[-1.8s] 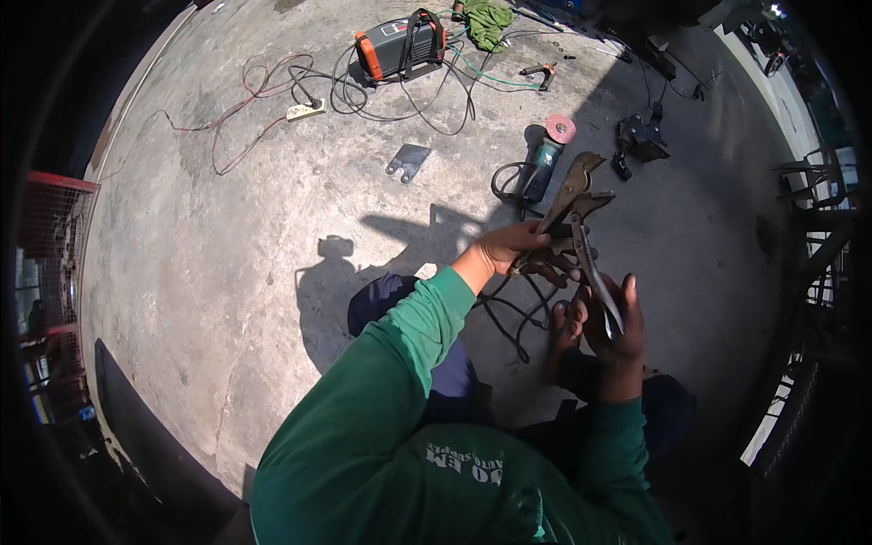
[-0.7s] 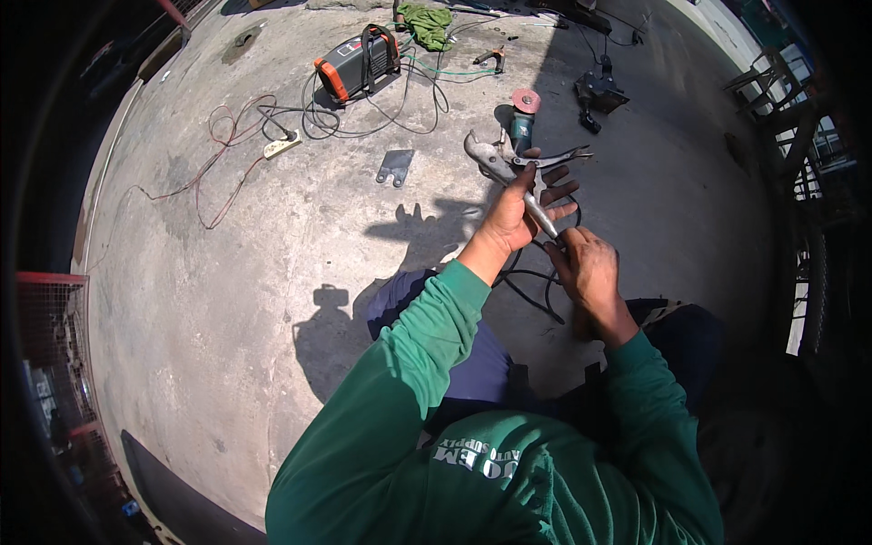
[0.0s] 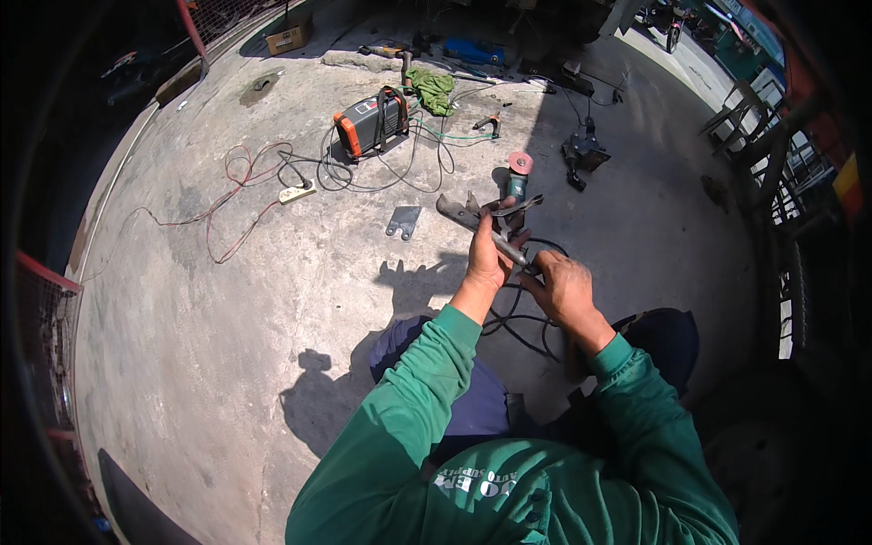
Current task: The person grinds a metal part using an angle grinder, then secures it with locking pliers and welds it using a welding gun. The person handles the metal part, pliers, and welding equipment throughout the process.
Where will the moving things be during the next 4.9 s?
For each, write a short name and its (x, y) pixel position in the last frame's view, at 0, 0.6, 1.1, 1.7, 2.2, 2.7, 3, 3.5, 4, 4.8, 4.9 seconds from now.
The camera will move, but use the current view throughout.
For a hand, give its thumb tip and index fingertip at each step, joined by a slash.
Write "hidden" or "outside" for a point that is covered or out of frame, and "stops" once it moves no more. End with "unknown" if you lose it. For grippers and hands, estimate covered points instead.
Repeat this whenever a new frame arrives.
metal locking pliers: (490, 226) (393, 239) (374, 263) (430, 245) (448, 264) (429, 269) (431, 267) (408, 293) (418, 308) (355, 334) (352, 338)
flat metal bracket with two lugs: (403, 221) (403, 221) (403, 221) (403, 221) (400, 217) (388, 226) (390, 224) (373, 270) (386, 288) stops
left hand: (484, 207)/(508, 200) (368, 227)/(386, 215) (370, 247)/(365, 243) (387, 244)/(375, 235) (390, 218)/(386, 227) (375, 235)/(374, 242) (377, 233)/(376, 236) (363, 275)/(360, 278) (392, 309)/(385, 323) (332, 330)/(352, 326) (329, 333)/(350, 327)
right hand: (516, 266)/(527, 283) (430, 275)/(444, 279) (406, 244)/(378, 265) (417, 248)/(414, 259) (431, 266)/(436, 275) (421, 280)/(425, 281) (428, 282)/(432, 278) (416, 304)/(415, 297) (430, 322)/(427, 314) (396, 322)/(407, 338) (395, 322)/(406, 331)

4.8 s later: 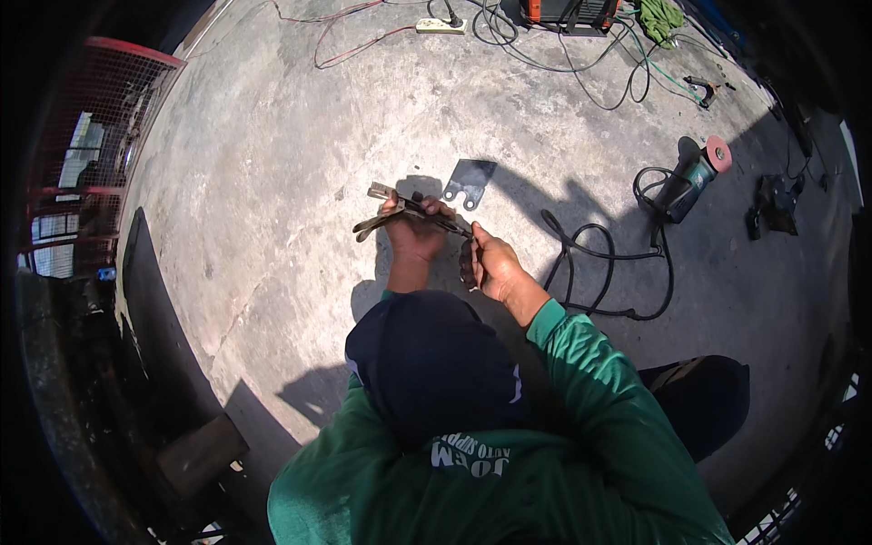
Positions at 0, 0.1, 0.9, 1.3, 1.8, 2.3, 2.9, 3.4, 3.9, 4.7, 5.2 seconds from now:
metal locking pliers: (410, 211) (401, 214) (410, 213) (478, 219) (495, 257) (492, 256) (495, 251) (497, 248) (483, 223) (461, 220) (449, 219)
flat metal bracket with two lugs: (470, 180) (470, 180) (470, 180) (470, 180) (472, 179) (471, 183) (472, 182) (472, 178) (449, 161) (402, 181) (395, 169)
left hand: (385, 192)/(413, 200) (380, 194)/(410, 200) (391, 192)/(426, 193) (491, 201)/(485, 212) (465, 198)/(445, 181) (457, 196)/(442, 181) (458, 197)/(454, 195) (482, 217)/(481, 223) (498, 213)/(497, 214) (457, 198)/(455, 204) (462, 207)/(457, 209)
right hand: (466, 226)/(467, 252) (462, 226)/(470, 243) (463, 208)/(455, 235) (485, 228)/(466, 235) (488, 265)/(490, 272) (488, 256)/(488, 277) (486, 256)/(490, 262) (491, 257)/(494, 260) (483, 264)/(491, 259) (498, 231)/(498, 251) (473, 247)/(478, 244)

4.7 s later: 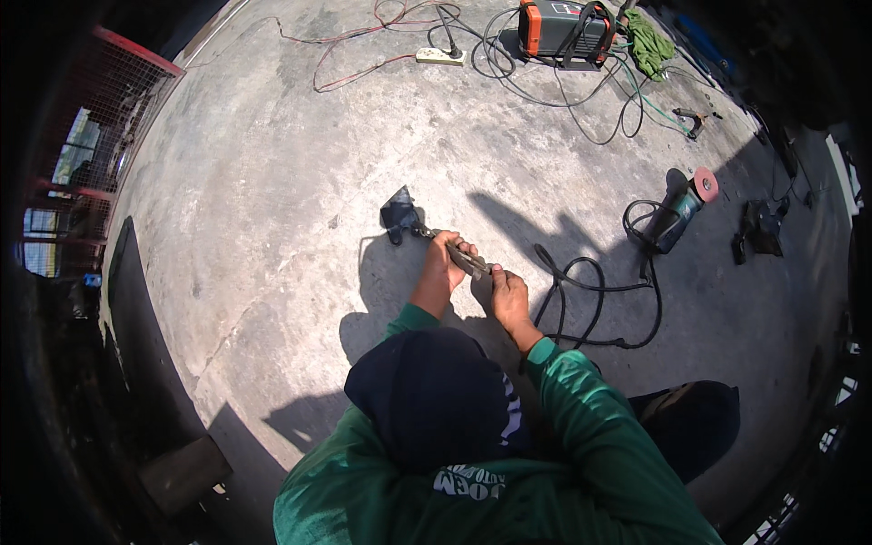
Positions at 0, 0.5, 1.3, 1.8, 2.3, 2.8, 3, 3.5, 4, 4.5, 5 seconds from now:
metal locking pliers: (456, 253) (446, 252) (454, 245) (439, 254) stops
flat metal bracket with two lugs: (399, 214) (394, 202) (442, 172) (448, 180) stops
black grinder power cord with plug: (604, 287) (604, 287) (604, 287) (595, 213) (538, 215) (530, 190) (533, 202) (530, 193) (538, 173) (504, 148) (503, 142)
white power strip: (440, 56) (440, 56) (440, 56) (440, 56) (440, 56) (440, 56) (440, 56) (449, 89) (474, 142) stops
left hand: (453, 232)/(451, 237) (457, 241)/(452, 243) (455, 230)/(446, 235) (489, 230)/(475, 230) (507, 174)/(511, 165) (522, 161)/(517, 152) (504, 127)/(498, 122) (436, 98)/(442, 79) (488, 159)/(483, 148) (475, 135)/(470, 130) (464, 128)/(457, 126)
right hand: (492, 265)/(491, 285) (468, 281)/(472, 277) (531, 235)/(547, 226) (624, 180)/(616, 176) (582, 171)/(585, 147) (531, 167)/(537, 164) (544, 183)/(547, 166) (541, 183)/(540, 164) (553, 157)/(548, 146) (516, 156)/(518, 158) (509, 156)/(507, 145)

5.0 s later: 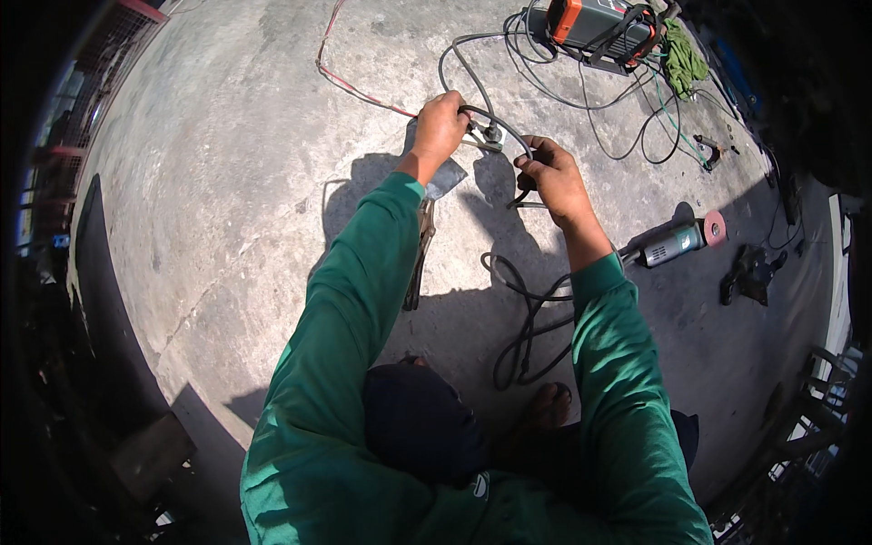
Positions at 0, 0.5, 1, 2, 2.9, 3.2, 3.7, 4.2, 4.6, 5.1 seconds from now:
metal locking pliers: (421, 252) (421, 252) (421, 252) (413, 250) (337, 335) (340, 325) (319, 375) (374, 352) (374, 348) (352, 335)
flat metal bracket with two lugs: (446, 178) (446, 178) (446, 178) (431, 177) (345, 269) (348, 262) (362, 301) (434, 302) (435, 295) (359, 252)
green angle grinder with red disc: (679, 241) (679, 241) (679, 241) (679, 242) (800, 254) (815, 220) (807, 189) (789, 188) hidden (828, 378)
black grinder power cord with plug: (523, 157) (533, 150) (558, 150) (428, 522) stops
left hand: (467, 112)/(458, 109) (465, 123)/(459, 114) (474, 126)/(458, 118) (421, 264)/(398, 242) (337, 345)/(334, 345) (336, 345)/(329, 341) (311, 399)/(294, 382) (342, 360)/(335, 341) (355, 349)/(346, 331) (387, 308)/(386, 319)
right hand: (518, 160)/(516, 144) (523, 153)/(517, 137) (536, 149)/(531, 135) (670, 238)/(664, 253) (783, 256)/(794, 240) (785, 235)/(818, 241) (769, 181)/(797, 180) (768, 176)/(784, 182) unknown

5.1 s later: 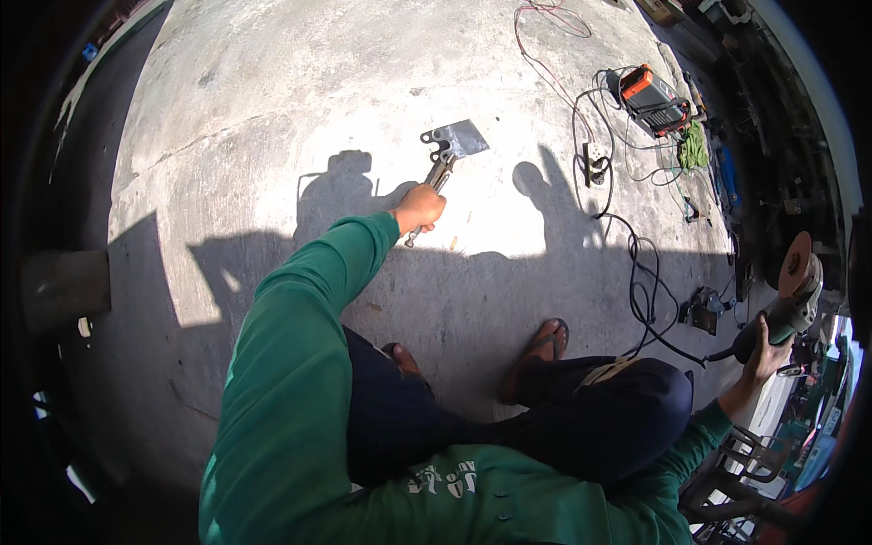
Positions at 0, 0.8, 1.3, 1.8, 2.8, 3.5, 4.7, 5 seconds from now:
metal locking pliers: (431, 191) (459, 291) (459, 291) (457, 269) (466, 256) stops
flat metal bracket with two lugs: (458, 140) (441, 210) (441, 210) (446, 207) (450, 202) stops
green angle grinder with red disc: (782, 313) (558, 169) (558, 186) (571, 167) (530, 210) stops
left hand: (447, 200)/(434, 214) (541, 257)/(524, 216) (547, 272)/(521, 254) (468, 268)/(449, 268) (468, 257)/(453, 259) (473, 260)/(452, 260) stops
right hand: (763, 317)/(787, 308) (551, 157)/(543, 156) (554, 167)/(546, 174) (559, 180)/(564, 166) (520, 224)/(525, 209) stops

